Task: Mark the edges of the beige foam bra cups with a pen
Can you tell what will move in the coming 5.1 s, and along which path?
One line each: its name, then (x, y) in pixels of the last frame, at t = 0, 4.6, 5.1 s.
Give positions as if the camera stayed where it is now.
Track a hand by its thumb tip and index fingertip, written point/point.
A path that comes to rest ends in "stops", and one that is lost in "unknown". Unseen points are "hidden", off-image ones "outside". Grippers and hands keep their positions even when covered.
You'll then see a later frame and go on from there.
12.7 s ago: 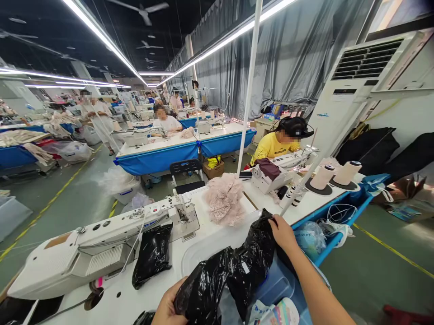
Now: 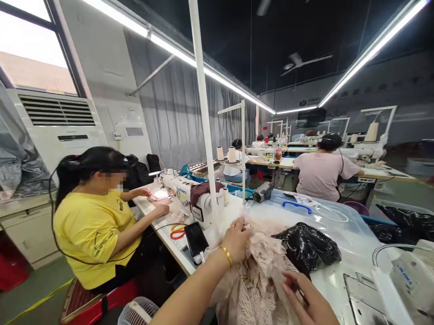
bundle of pink lace fabric: (254, 275) (243, 219) (244, 228)
left hand: (250, 252)/(254, 232) (264, 225)/(259, 208) (303, 269)/(304, 240)

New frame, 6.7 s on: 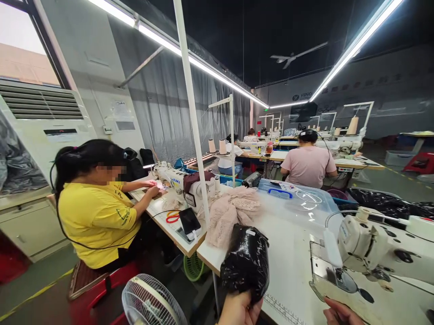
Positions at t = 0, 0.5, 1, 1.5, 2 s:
small black plastic bag of bra cups: (245, 262) (256, 275) (269, 292) (281, 271) (282, 252)

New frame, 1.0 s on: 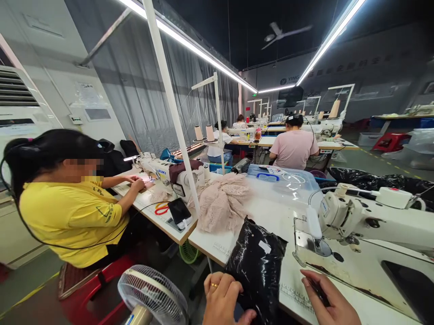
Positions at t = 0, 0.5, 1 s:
small black plastic bag of bra cups: (256, 266) (268, 247) (268, 230)
left hand: (255, 305)/(240, 293) (263, 276)/(266, 272) (274, 261)/(266, 262)
right hand: (303, 279)/(300, 274) (289, 283)/(284, 269) (286, 254)/(278, 235)

